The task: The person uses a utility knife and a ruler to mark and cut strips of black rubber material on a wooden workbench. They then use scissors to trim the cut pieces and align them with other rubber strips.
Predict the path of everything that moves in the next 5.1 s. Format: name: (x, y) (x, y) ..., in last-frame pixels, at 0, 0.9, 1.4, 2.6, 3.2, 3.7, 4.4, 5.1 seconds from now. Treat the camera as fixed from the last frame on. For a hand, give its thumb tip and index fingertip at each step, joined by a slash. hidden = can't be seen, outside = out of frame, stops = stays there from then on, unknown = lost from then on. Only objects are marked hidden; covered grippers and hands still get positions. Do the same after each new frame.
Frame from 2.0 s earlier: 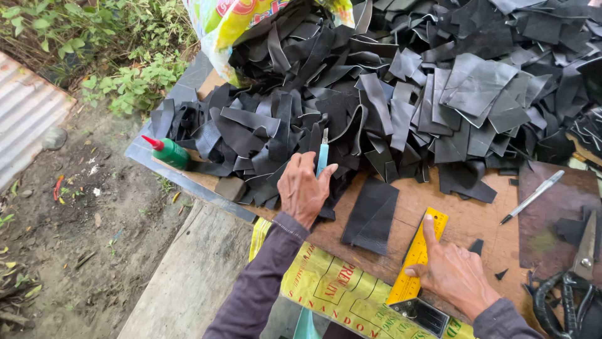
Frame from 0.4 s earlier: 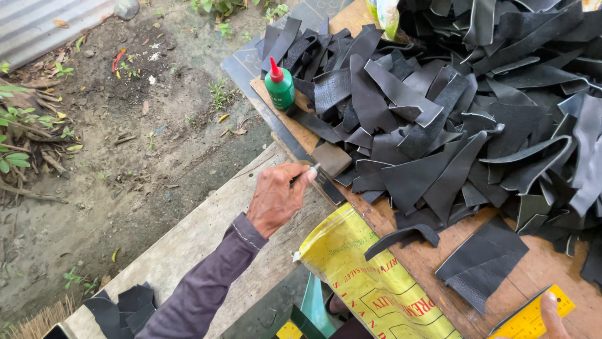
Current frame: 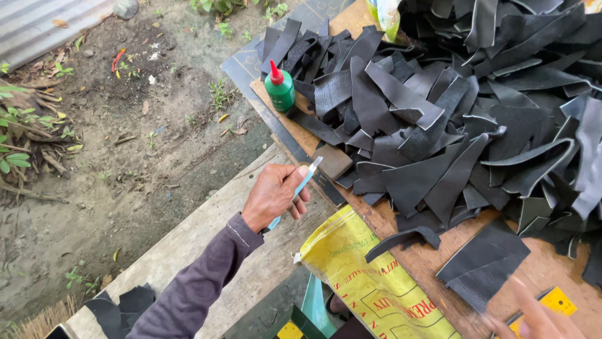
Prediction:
light blue utility knife: (295, 191) (300, 197) (300, 174) (254, 96) (264, 161) (265, 160) (260, 164) (255, 108)
green bottle with red nozzle: (279, 89) (279, 89) (279, 89) (271, 89) (281, 138) (283, 138) (276, 141) (263, 97)
left hand: (306, 171)/(305, 193) (304, 172)/(304, 191) (306, 176)/(302, 171) (289, 102)/(264, 72) (281, 151)/(292, 126) (287, 149)/(295, 128) (280, 156)/(290, 134) (283, 110)/(260, 88)
right hand: (471, 310)/(488, 291) (327, 185)/(344, 159) (325, 184)/(345, 158) (325, 187)/(345, 160) stops

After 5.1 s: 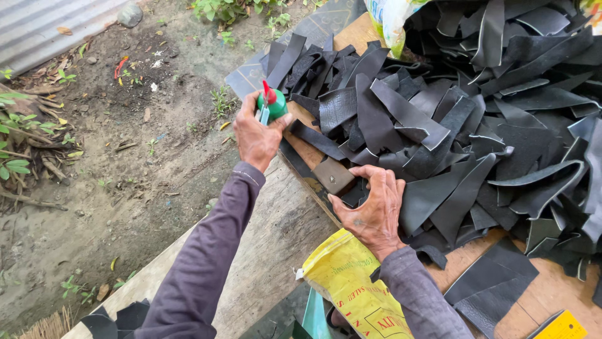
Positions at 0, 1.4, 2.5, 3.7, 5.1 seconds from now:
light blue utility knife: (264, 115) (303, 219) (300, 211) (300, 197) (314, 190)
green bottle with red nozzle: (273, 104) (287, 109) stops
left hand: (293, 117)/(270, 94) (304, 202)/(315, 214) (307, 192)/(304, 217) (305, 183)/(303, 205) (315, 188)/(314, 183)

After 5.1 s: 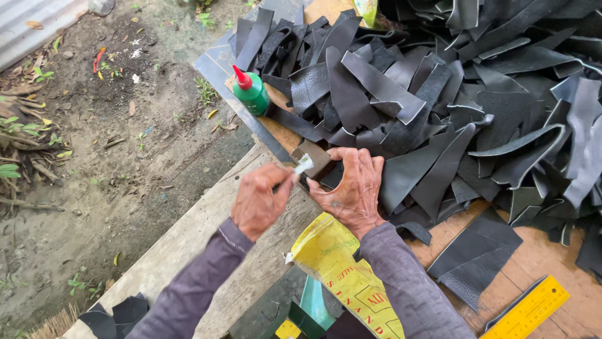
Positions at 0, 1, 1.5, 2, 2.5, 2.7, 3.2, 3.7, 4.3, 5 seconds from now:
light blue utility knife: (290, 176) (277, 192) (286, 175) (290, 180) (287, 179) (285, 173) (288, 177) (285, 167) (291, 177) (291, 178)
left hand: (291, 174)/(289, 169) (291, 171)/(290, 194) (290, 177)/(287, 172) (293, 182)/(292, 176) (289, 173)/(286, 192) (288, 169)/(284, 190) (288, 170)/(287, 187) (289, 172)/(286, 166) stops

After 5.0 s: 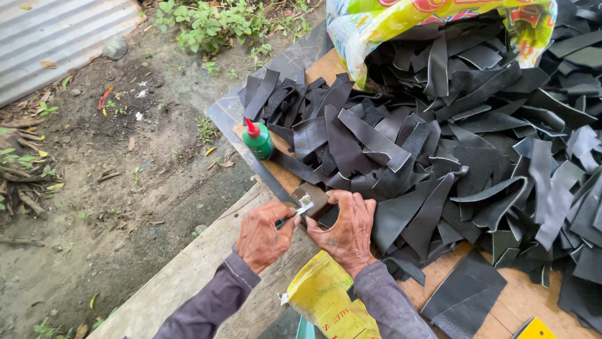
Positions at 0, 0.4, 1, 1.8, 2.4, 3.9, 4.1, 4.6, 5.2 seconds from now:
light blue utility knife: (290, 217) (284, 206) (288, 214) (284, 208) (292, 219) (298, 213) (296, 216) (268, 272) outside
left hand: (292, 214)/(289, 207) (291, 212)/(290, 208) (292, 214)/(289, 210) (294, 213)/(290, 210) (296, 216)/(293, 213) (293, 214)/(291, 214) (290, 208)/(288, 220) (278, 249)/(284, 258) (383, 334)/outside
right hand: (309, 219)/(330, 197) (310, 220)/(330, 198) (309, 222)/(328, 199) (310, 222)/(329, 200) (309, 222)/(328, 201) (311, 223)/(331, 201) (312, 221)/(333, 201) (333, 232)/(345, 204) (454, 335)/(459, 325)

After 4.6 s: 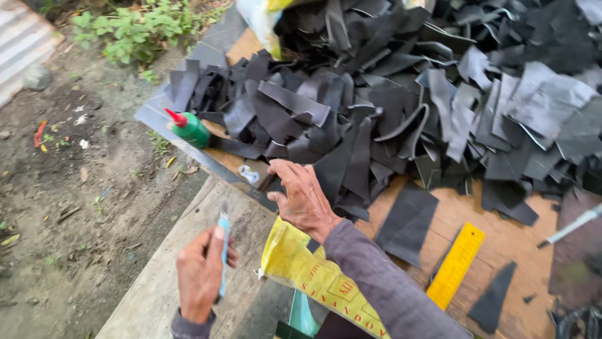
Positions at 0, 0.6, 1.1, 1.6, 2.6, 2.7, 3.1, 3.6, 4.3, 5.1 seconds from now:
light blue utility knife: (222, 252) (339, 279) (337, 266) (345, 287) (387, 303) (386, 303) (387, 301) stops
yellow try square ruler: (453, 268) (453, 268) (453, 268) (453, 268) (452, 281) (450, 281) (449, 278) stops
left hand: (224, 229)/(236, 236) (340, 271)/(340, 292) (337, 275)/(335, 267) (369, 287)/(360, 281) (412, 303)/(401, 307) (413, 304)/(402, 307) (413, 305)/(406, 311) stops
right hand: (269, 197)/(270, 167) (399, 250)/(400, 240) (402, 251)/(401, 242) (475, 278)/(477, 269) (455, 281)/(475, 253) (451, 281)/(474, 251) (447, 282)/(468, 248) (446, 283)/(466, 249) (445, 281)/(467, 247) (433, 296)/(462, 244)

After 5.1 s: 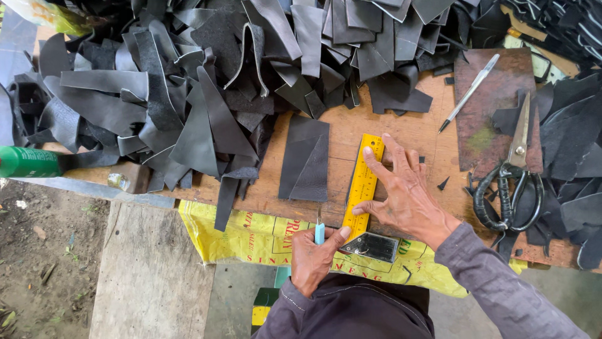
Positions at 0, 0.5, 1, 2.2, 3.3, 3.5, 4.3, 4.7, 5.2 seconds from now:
light blue utility knife: (320, 234) (319, 237) (265, 194) (349, 168) (354, 164) (353, 164) (355, 165) (355, 168) (351, 185)
left hand: (345, 229)/(343, 237) (339, 231)/(340, 240) (275, 200)/(278, 187) (350, 172)/(351, 165) (353, 166)/(352, 160) (354, 166)/(351, 160) (355, 169)/(355, 165) (355, 173)/(356, 172) (352, 191)/(351, 195)

